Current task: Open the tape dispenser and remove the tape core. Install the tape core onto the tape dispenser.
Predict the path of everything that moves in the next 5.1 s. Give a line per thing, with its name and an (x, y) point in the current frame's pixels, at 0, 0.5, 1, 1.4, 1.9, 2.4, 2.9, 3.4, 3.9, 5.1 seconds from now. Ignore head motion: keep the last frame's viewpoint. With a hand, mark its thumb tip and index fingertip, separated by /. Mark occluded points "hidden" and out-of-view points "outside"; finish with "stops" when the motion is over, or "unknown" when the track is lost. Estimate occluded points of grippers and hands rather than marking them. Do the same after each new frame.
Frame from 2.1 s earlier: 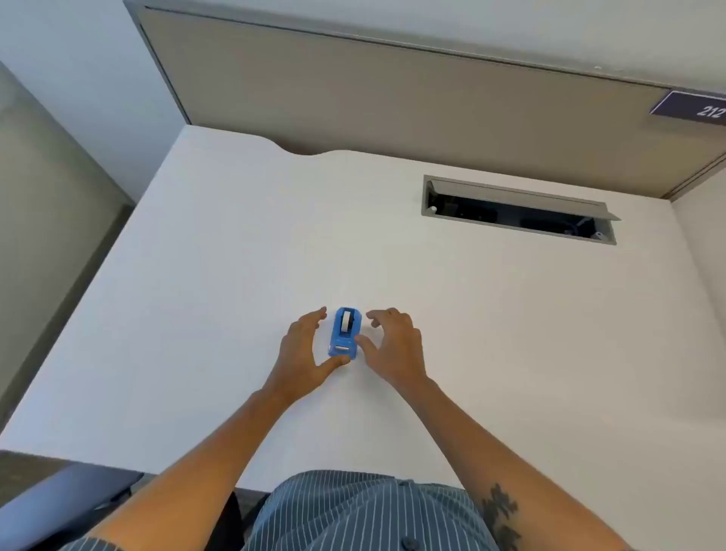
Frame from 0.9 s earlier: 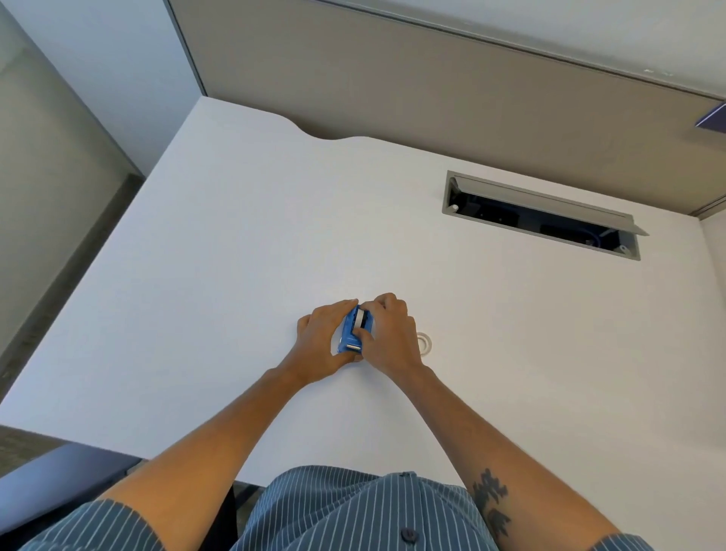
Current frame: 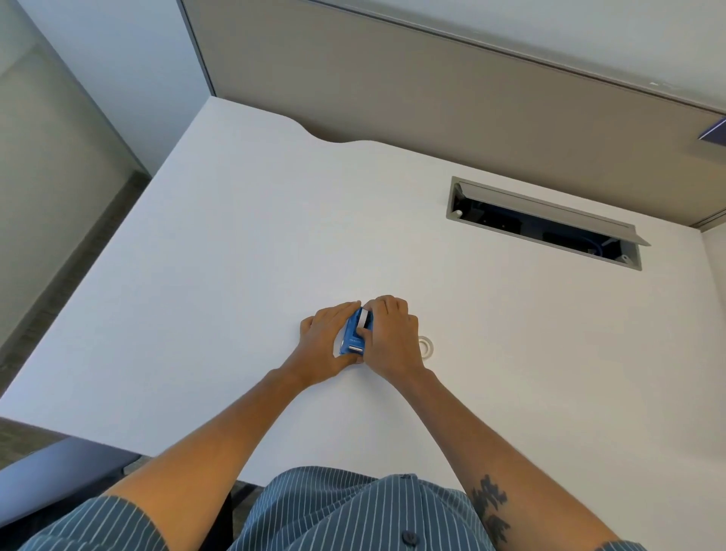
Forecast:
white tape roll: (363, 318) (378, 316) (399, 316) (404, 317) (418, 312) (418, 306) (418, 306) (420, 305) (417, 305) (411, 292)
black plastic tape core: (368, 320) (382, 318) (404, 317) (409, 317) (414, 314) (418, 309) (415, 307) (414, 304) (424, 307) (453, 311)
left hand: (368, 352)/(354, 303) (360, 343)/(355, 301) (386, 318)/(393, 316) (389, 314)/(405, 295) (407, 313)/(412, 294) (412, 309)/(415, 299) (405, 308)/(410, 293) (409, 319)/(417, 287) (418, 317)/(417, 286) (414, 300)/(415, 281)
right hand: (366, 338)/(367, 314) (378, 327)/(380, 310) (396, 325)/(402, 306) (408, 329)/(406, 303) (415, 320)/(416, 301) (425, 319)/(417, 295) (418, 315)/(422, 296) (410, 315)/(425, 297) (430, 305)/(429, 296) (448, 319)/(454, 308)

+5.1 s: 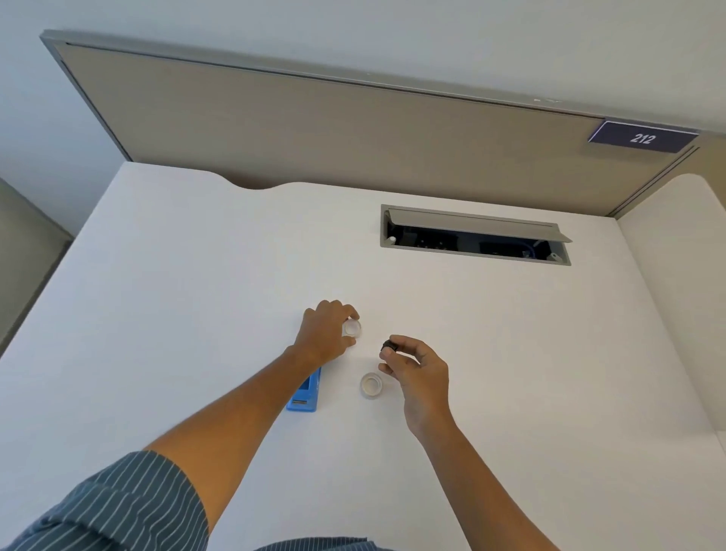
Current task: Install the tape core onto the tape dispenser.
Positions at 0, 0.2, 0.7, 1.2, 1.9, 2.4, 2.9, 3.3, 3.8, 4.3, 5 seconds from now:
clear tape roll: (372, 385) (372, 385) (372, 385) (373, 388) (371, 357) (370, 360) (372, 369) (374, 368) (374, 371) (373, 374) (367, 367)
black plastic tape core: (389, 345) (390, 345) (401, 346) (400, 351) (389, 353) (381, 363) (380, 371) (379, 371) (380, 374) (368, 377) (361, 369)
left hand: (355, 337)/(355, 318) (356, 340)/(355, 319) (373, 367)/(372, 342) (381, 399)/(380, 370) (372, 369)/(366, 342) (374, 373)/(367, 345) (374, 380)/(369, 351) (375, 382)/(370, 352) (376, 383)/(374, 357) (375, 385)/(373, 359) (367, 382)/(364, 354)
right hand: (385, 354)/(391, 341) (386, 353)/(392, 341) (397, 353)/(405, 341) (396, 357)/(403, 345) (392, 358)/(392, 342) (383, 369)/(384, 353) (379, 378)/(378, 360) (383, 379)/(379, 360) (382, 379)/(380, 362) (376, 382)/(374, 368) (372, 372)/(369, 361)

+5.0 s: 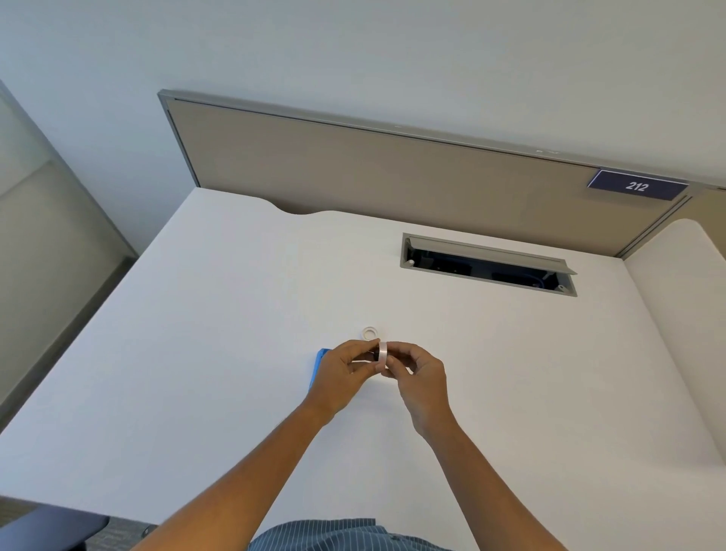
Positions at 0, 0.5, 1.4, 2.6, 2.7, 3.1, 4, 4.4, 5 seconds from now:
clear tape roll: (382, 354) (359, 349) (327, 356) (329, 356) (328, 355) (328, 356) (328, 360) stops
black plastic tape core: (377, 353) (354, 348) (322, 355) (323, 356) (323, 356) (323, 356) (323, 361) stops
left hand: (382, 364)/(380, 342) (357, 359)/(351, 340) (324, 363)/(322, 347) (325, 365)/(324, 349) (324, 365)/(324, 349) (323, 366)/(322, 349) (321, 372)/(319, 348) (319, 370)/(321, 349) (312, 362)/(325, 348)
right hand: (386, 357)/(384, 345) (365, 354)/(364, 342) (337, 358)/(330, 350) (330, 363)/(329, 350) (330, 362)/(328, 349) (330, 362)/(328, 351) (331, 368)/(334, 356) (328, 370)/(330, 348) (329, 374)/(331, 345)

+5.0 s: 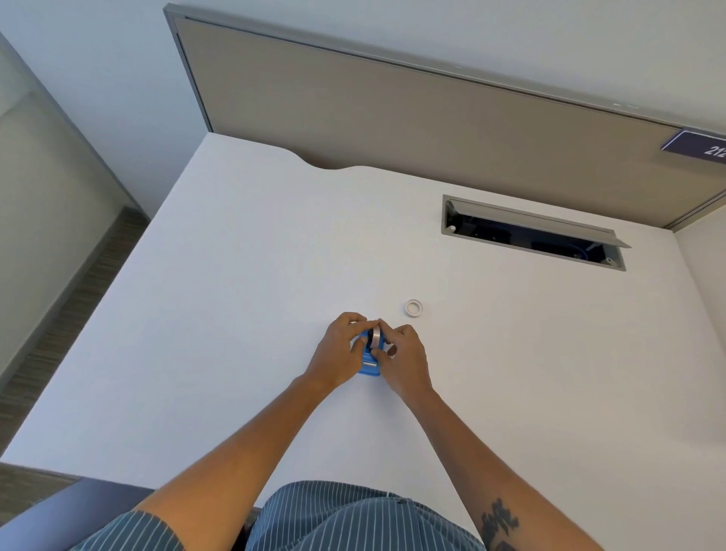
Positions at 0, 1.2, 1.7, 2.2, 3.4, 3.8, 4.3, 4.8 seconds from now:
left hand: (359, 338)/(371, 323) (375, 344)/(376, 320) stops
right hand: (376, 350)/(377, 320) (378, 334)/(377, 322) (379, 327)/(379, 324) (382, 341)/(377, 333) (388, 332)/(380, 335) (385, 339)/(378, 333) (388, 333)/(381, 331) (389, 329)/(382, 333)

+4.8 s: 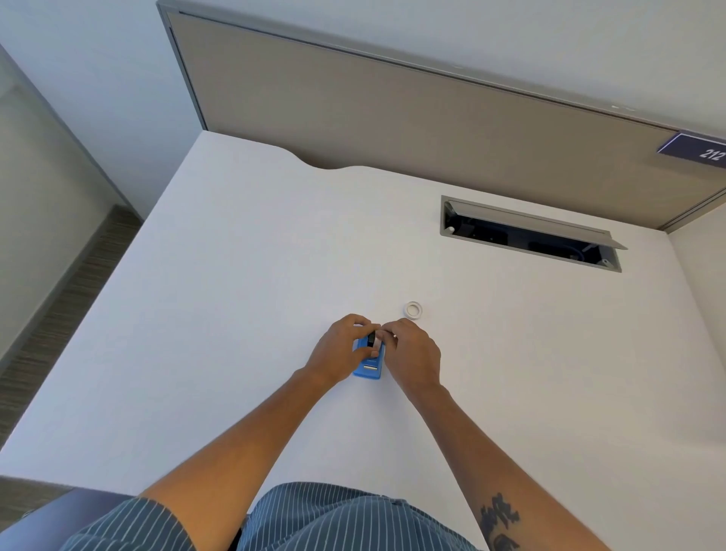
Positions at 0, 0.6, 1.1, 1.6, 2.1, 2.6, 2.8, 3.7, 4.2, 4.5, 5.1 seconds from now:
right hand: (390, 332)/(383, 336) (379, 348)/(377, 333) (379, 344)/(376, 326) stops

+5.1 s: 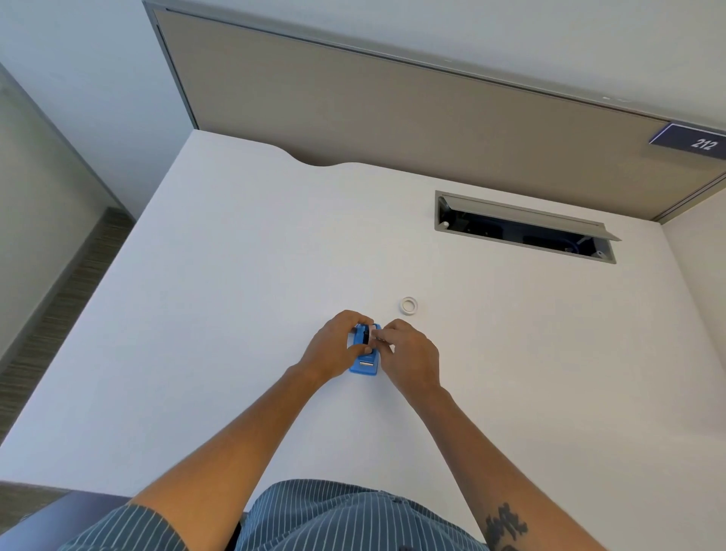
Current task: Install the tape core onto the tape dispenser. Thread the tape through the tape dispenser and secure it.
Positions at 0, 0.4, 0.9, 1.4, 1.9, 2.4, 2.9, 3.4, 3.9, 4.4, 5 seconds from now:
clear tape roll: (372, 335) (372, 335) (372, 333) (372, 334) (373, 333) (373, 333) (372, 333) (374, 331) (376, 318) (375, 320) (376, 324)
black plastic tape core: (366, 335) (367, 335) (366, 335) (367, 335) (366, 334) (366, 335) (367, 334) (368, 332) (372, 321) (374, 316) (372, 322)
left hand: (368, 346)/(367, 324) (368, 345)/(368, 324) (368, 345)/(369, 324) (365, 344)/(368, 324) (368, 345)/(369, 325) (367, 344)/(368, 325) (369, 344)/(369, 324) (366, 346)/(364, 315) (364, 337)/(365, 309) (368, 328)/(370, 317) (375, 339)/(362, 304)
right hand: (381, 340)/(374, 338) (381, 341)/(373, 335) (382, 340)/(373, 340) (383, 341)/(373, 342) (383, 340)/(373, 339) (384, 341)/(374, 342) (379, 341)/(375, 330) (376, 335)/(375, 333) (383, 325)/(381, 315) (387, 327)/(378, 317) (372, 331)/(373, 314)

